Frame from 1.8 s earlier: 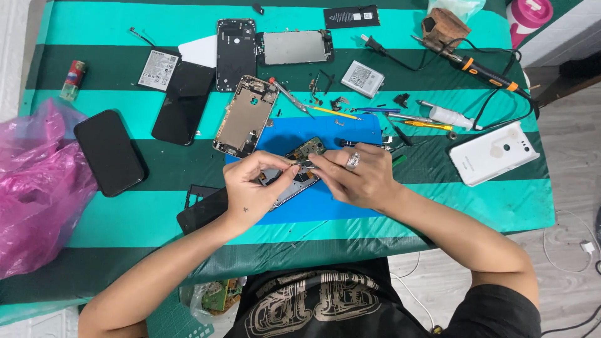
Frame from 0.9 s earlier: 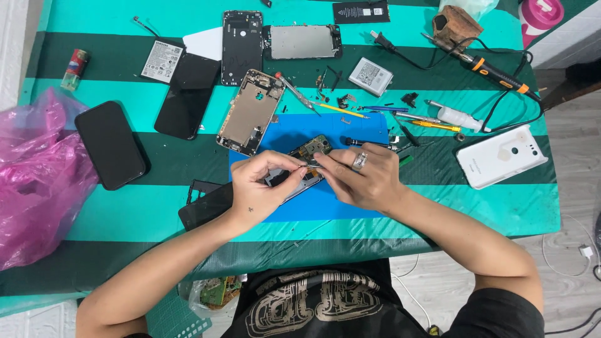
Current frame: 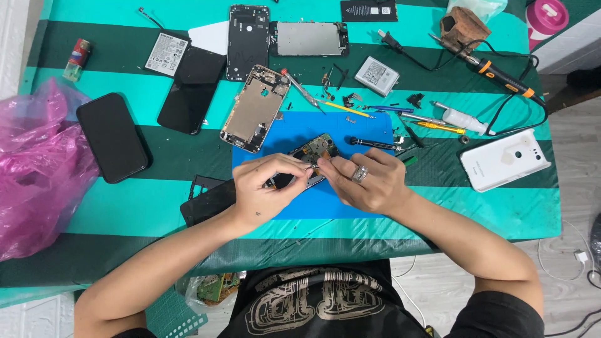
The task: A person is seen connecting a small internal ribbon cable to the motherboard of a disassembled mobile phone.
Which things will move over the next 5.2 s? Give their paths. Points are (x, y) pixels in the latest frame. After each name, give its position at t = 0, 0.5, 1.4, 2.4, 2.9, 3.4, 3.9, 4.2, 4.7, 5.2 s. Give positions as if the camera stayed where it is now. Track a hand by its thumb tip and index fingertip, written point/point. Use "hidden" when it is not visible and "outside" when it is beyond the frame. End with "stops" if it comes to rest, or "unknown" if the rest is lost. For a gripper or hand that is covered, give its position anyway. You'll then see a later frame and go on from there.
left hand: (310, 167)/(306, 176) (314, 171)/(308, 179) (314, 169)/(307, 179) (308, 163)/(313, 165) (309, 164)/(312, 168) (309, 165)/(310, 168) (311, 166)/(311, 166) (311, 167)/(311, 166) (310, 168)/(312, 165) (311, 174)/(313, 170)

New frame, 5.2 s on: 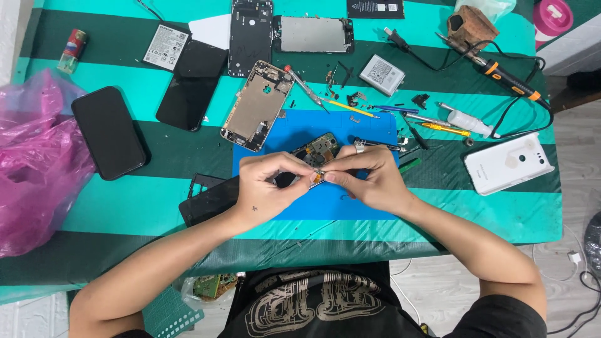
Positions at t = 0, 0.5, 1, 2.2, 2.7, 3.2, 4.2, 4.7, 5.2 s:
small orange ribbon cable: (318, 176) (318, 174) (318, 168) (321, 165) (321, 164) (321, 161) (319, 169) (314, 169) (314, 160)
left hand: (313, 175)/(315, 170) (314, 172)/(313, 168) (309, 166)/(314, 163) (316, 166)/(319, 165) (311, 164)/(318, 168) (314, 170)/(319, 170) (314, 169)/(315, 173) (306, 159)/(311, 155) (304, 156)/(310, 149)
right hand: (326, 173)/(321, 173) (328, 172)/(321, 169) (322, 169)/(319, 160) (330, 164)/(326, 168) (339, 175)/(333, 172) (338, 177)/(343, 177) (335, 179)/(331, 178) (326, 169)/(327, 133) (331, 159)/(323, 146)

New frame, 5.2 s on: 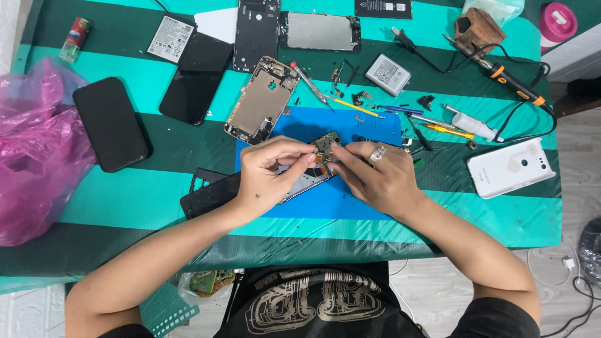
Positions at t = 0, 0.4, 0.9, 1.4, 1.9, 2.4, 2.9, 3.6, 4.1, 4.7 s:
small orange ribbon cable: (319, 160) (320, 163) (321, 166) stops
left hand: (310, 155)/(316, 148) (314, 162)/(322, 152) (317, 164)/(322, 163) (318, 166)/(321, 165) (316, 164)/(318, 160) (318, 168)/(322, 163) (319, 167)/(323, 164) (320, 171)/(322, 168) stops
right hand: (337, 159)/(330, 146) (333, 165)/(324, 157) (333, 164)/(324, 159) (335, 165)/(330, 163) (336, 165)/(326, 161) (333, 166)/(324, 161) (335, 165)/(328, 165) stops

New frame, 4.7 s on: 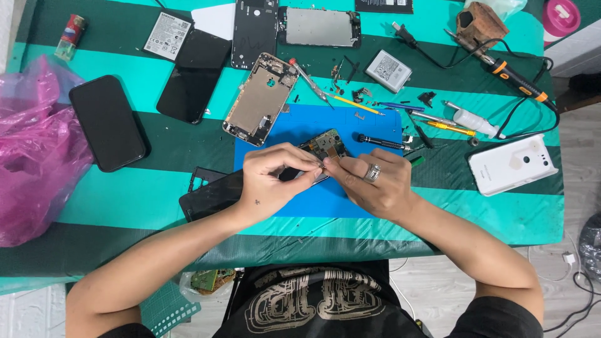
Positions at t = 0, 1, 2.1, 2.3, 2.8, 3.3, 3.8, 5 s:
left hand: (318, 169)/(318, 168) (321, 173)/(319, 169) (318, 172)/(318, 173) (320, 173)/(317, 172) (321, 175)/(318, 172) (324, 176)/(319, 175) (314, 164)/(321, 158) (311, 152)/(319, 148)
right hand: (333, 162)/(327, 164) (335, 167)/(327, 164) (338, 171)/(325, 169) (337, 172)/(327, 172) (340, 172)/(331, 175) (341, 171)/(332, 170) (336, 166)/(330, 158) (333, 160)/(330, 150)

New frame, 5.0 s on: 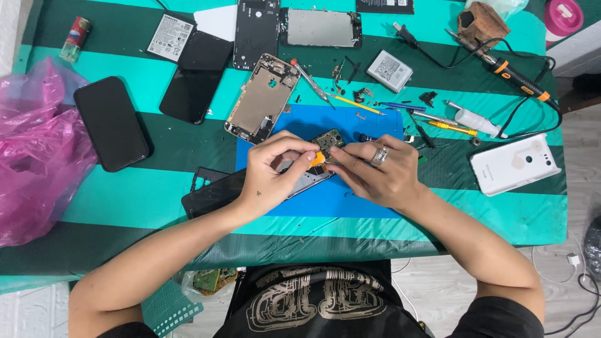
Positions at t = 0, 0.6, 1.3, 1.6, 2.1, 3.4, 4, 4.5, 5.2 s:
left hand: (313, 152)/(320, 148) (314, 155)/(326, 148) (313, 158)/(328, 148) (311, 156)/(325, 144) (317, 159)/(323, 152) (314, 163)/(322, 160) (314, 161)/(319, 155) (314, 161)/(316, 154) (319, 164)/(322, 165)
right hand: (334, 160)/(331, 150) (335, 159)/(329, 149) (333, 156)/(333, 150) (334, 153)/(334, 147) (332, 158)/(330, 155) (336, 165)/(329, 167) (331, 163)/(330, 163) (338, 159)/(330, 160) (336, 164)/(329, 165)

